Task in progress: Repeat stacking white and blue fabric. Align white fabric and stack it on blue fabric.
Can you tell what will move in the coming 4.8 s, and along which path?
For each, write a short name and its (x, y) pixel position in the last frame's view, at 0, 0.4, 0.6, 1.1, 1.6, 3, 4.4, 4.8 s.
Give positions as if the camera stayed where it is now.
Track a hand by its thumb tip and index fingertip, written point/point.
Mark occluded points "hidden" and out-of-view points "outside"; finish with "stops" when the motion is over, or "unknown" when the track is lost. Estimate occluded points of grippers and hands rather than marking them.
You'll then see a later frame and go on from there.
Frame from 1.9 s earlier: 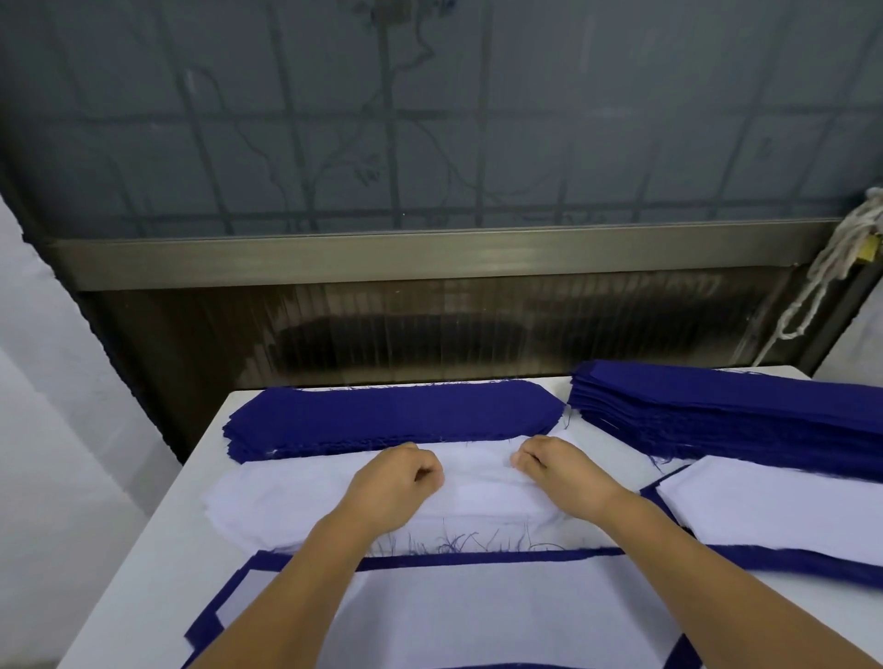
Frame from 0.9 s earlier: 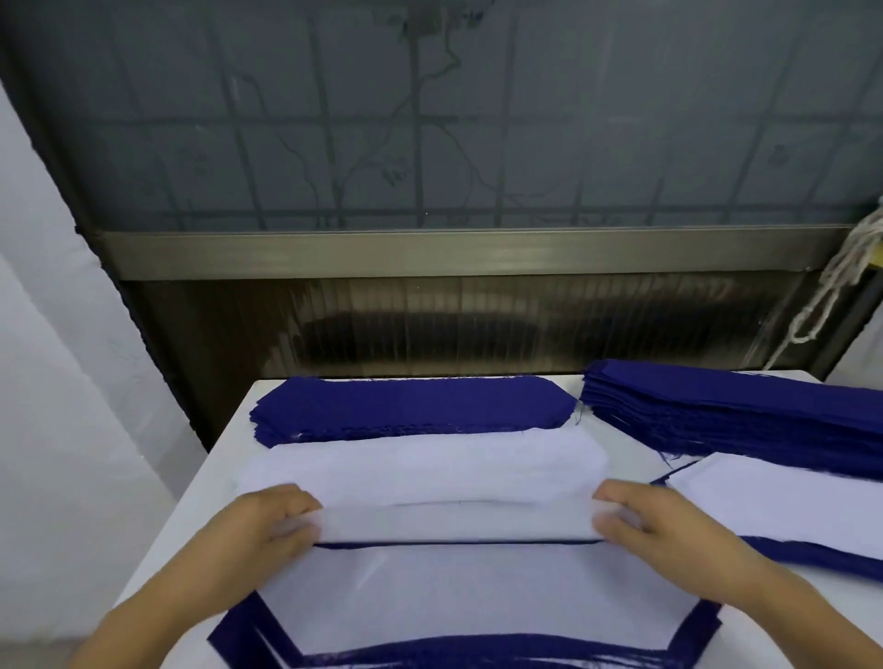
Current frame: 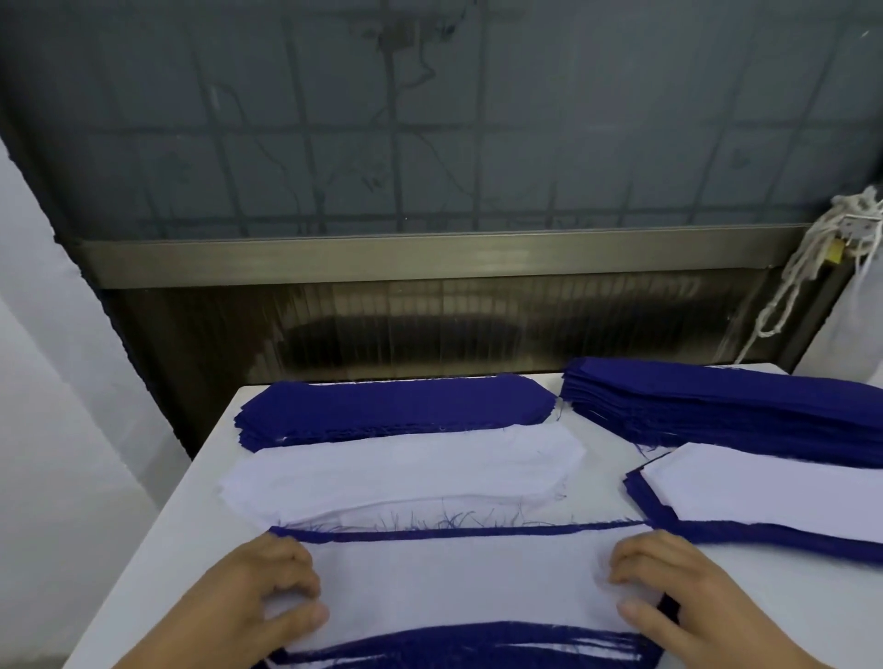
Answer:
blue fabric piece: (397, 406) (397, 406) (397, 406) (397, 406) (405, 405) (446, 475) (469, 578) (472, 588)
left hand: (323, 624)/(330, 601) (317, 598)/(307, 582) (346, 515)/(343, 517) (418, 416)/(418, 410) (432, 411)/(423, 410) (313, 471)/(324, 469) (357, 612)/(343, 588) (359, 573)/(344, 558)
right hand: (611, 604)/(606, 592) (616, 573)/(624, 574) (567, 495)/(568, 503) (483, 409)/(486, 407) (501, 399)/(491, 393) (567, 457)/(560, 461) (597, 614)/(614, 622) (586, 545)/(616, 553)

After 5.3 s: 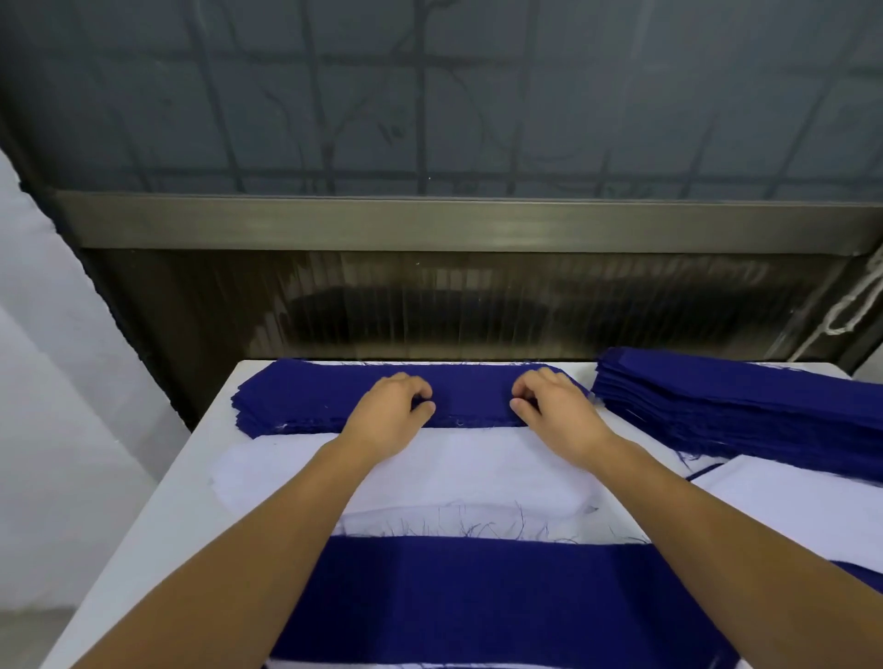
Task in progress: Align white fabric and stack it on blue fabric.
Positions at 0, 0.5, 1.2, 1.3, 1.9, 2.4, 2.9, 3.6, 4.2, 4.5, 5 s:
blue fabric piece: (414, 393) (414, 393) (425, 391) (427, 391) (477, 559) (492, 595) (482, 625) stops
white fabric piece: (414, 472) (414, 472) (414, 472) (414, 472) (414, 472) (414, 472) (414, 472) (414, 472) (427, 467) (437, 462) (457, 502)
left hand: (429, 402)/(432, 389) (447, 408)/(439, 397) (416, 394)/(423, 394) (395, 391)/(400, 395) (343, 548)/(356, 545) (343, 599)/(355, 605) (420, 596)/(390, 607) (467, 478)/(462, 474) (463, 453)/(460, 462) (421, 456)/(423, 457) (331, 491)/(347, 484)
right hand: (514, 399)/(512, 393) (507, 391)/(510, 394) (508, 396)/(509, 394) (513, 392)/(511, 390) (615, 553)/(614, 564) (656, 629)/(651, 627) (608, 646)/(618, 650) (524, 472)/(531, 475) (508, 459)/(531, 469) (534, 459)/(531, 466) (589, 494)/(596, 511)

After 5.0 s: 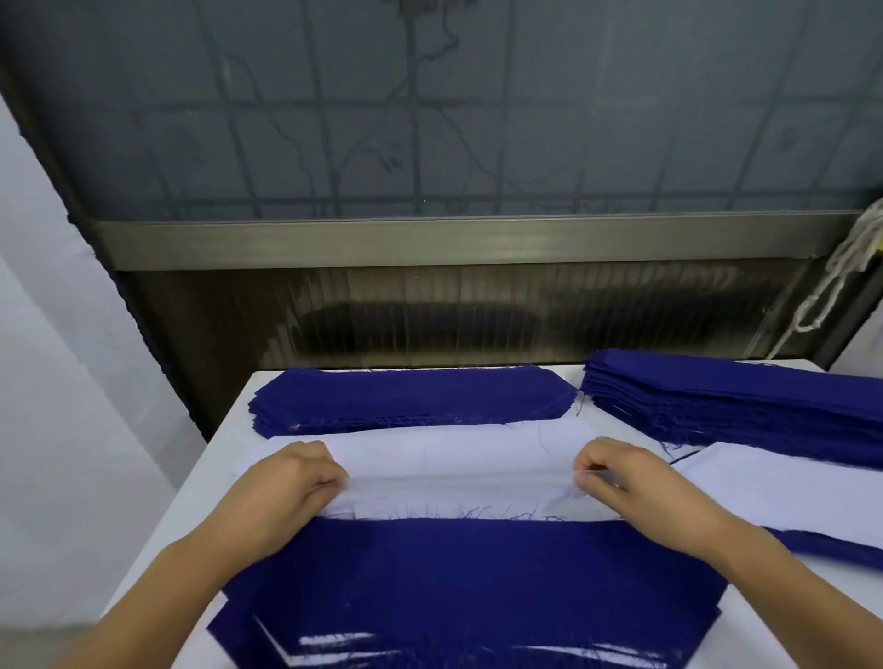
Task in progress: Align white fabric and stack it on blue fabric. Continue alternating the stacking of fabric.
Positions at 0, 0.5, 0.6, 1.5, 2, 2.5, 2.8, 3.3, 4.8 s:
white fabric piece: (455, 483) (484, 571) (483, 579) (479, 579) (479, 579) (479, 579) (479, 579) (479, 579) hidden
white fabric piece: (421, 448) (421, 448) (421, 448) (421, 448) (426, 459) (433, 456) (429, 449) (469, 499) (486, 567)
left hand: (342, 480)/(356, 474) (326, 636)/(353, 615) (353, 621)/(361, 602) (471, 465)/(466, 459) (474, 460)/(467, 457) (415, 445)/(422, 452) (335, 448)/(340, 447) (347, 492)/(354, 483) (439, 401)/(442, 398)
right hand: (574, 475)/(581, 489) (631, 638)/(626, 628) (618, 643)/(622, 626) (516, 462)/(521, 462) (517, 437)/(519, 446) (524, 452)/(521, 454) (527, 448)/(522, 452) (597, 496)/(595, 506) (511, 396)/(508, 396)

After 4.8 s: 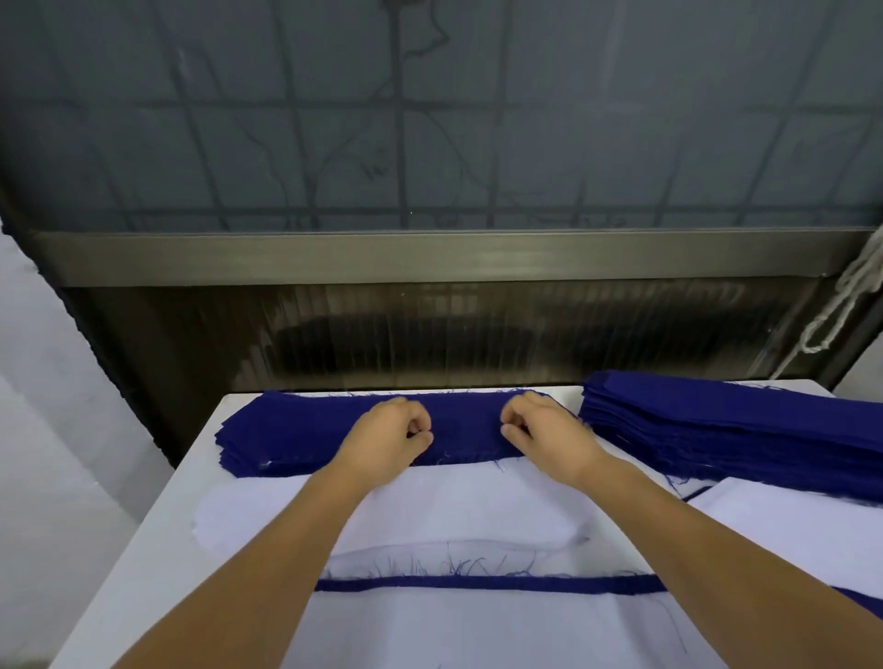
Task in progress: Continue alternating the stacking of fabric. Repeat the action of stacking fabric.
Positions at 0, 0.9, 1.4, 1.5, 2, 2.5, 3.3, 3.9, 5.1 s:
blue fabric piece: (403, 429) (406, 429) (405, 430) (406, 430) (411, 417) (431, 488) (471, 495) (472, 628) (473, 640)
left hand: (427, 433)/(430, 430) (455, 448)/(438, 437) (437, 421)/(437, 422) (437, 428)/(432, 429) (350, 426)/(351, 430) (331, 490)/(344, 477) (307, 531)/(326, 512) outside/(286, 666) (386, 520)/(380, 524)
right hand: (506, 427)/(503, 426) (497, 411)/(509, 423) (477, 428)/(503, 430) (479, 435)/(499, 424) (506, 417)/(499, 401) (535, 490)/(531, 482) (652, 543)/(635, 524) outside (570, 524)/(579, 529)

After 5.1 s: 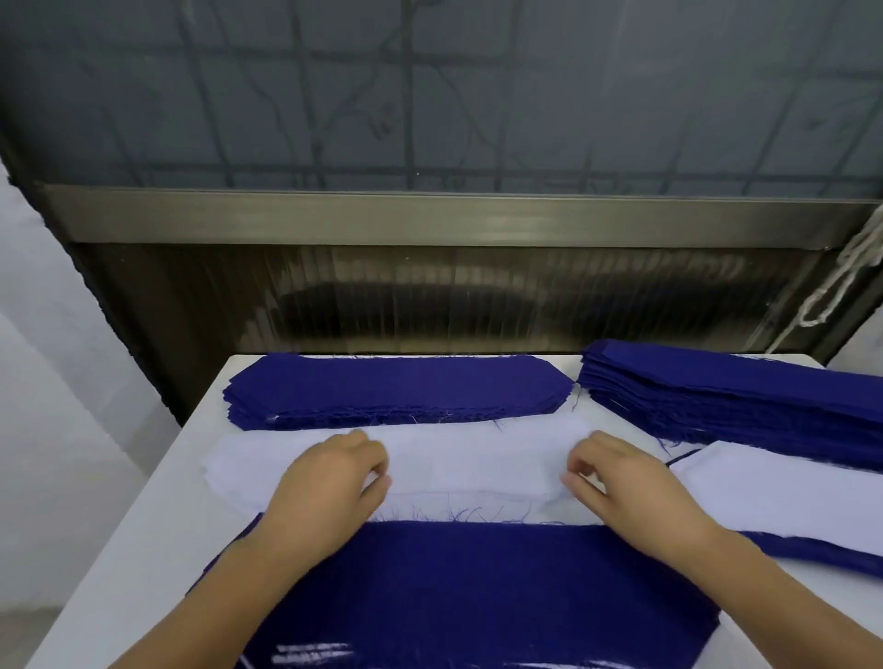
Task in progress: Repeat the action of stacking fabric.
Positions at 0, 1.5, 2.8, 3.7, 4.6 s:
blue fabric piece: (400, 385) (403, 385) (450, 456) (469, 594) (470, 620)
left hand: (389, 470)/(383, 474) (443, 382)/(440, 388) (322, 438)/(334, 432) (318, 594)/(344, 587) (389, 573)/(352, 574)
right hand: (565, 477)/(573, 482) (510, 370)/(511, 378) (578, 433)/(594, 460) (666, 641)/(644, 621) (587, 550)/(614, 561)

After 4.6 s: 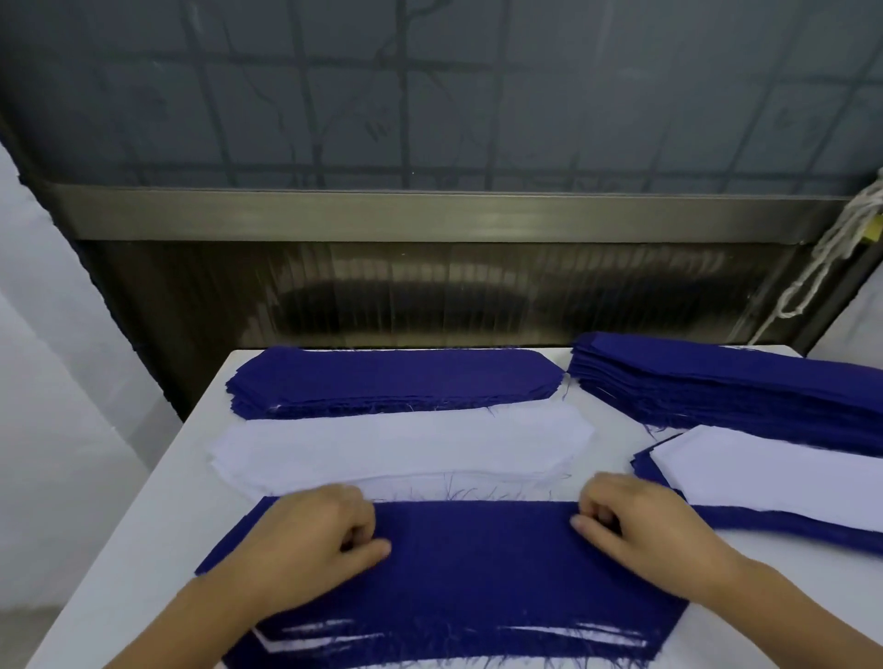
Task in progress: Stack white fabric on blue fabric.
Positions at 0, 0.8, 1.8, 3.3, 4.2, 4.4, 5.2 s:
white fabric piece: (404, 447) (409, 446) (439, 484) (463, 558) (458, 562) (457, 561) (447, 568)
left hand: (389, 546)/(354, 549) (462, 435)/(455, 437) (309, 472)/(326, 469) (365, 515)/(363, 514) (368, 504)/(343, 529) (366, 505)/(361, 524) (394, 483)/(399, 461)
right hand: (575, 524)/(600, 533) (501, 416)/(518, 437) (569, 483)/(576, 505) (579, 558)/(574, 508) (542, 516)/(549, 516) (545, 539)/(529, 492) (531, 468)/(521, 449)

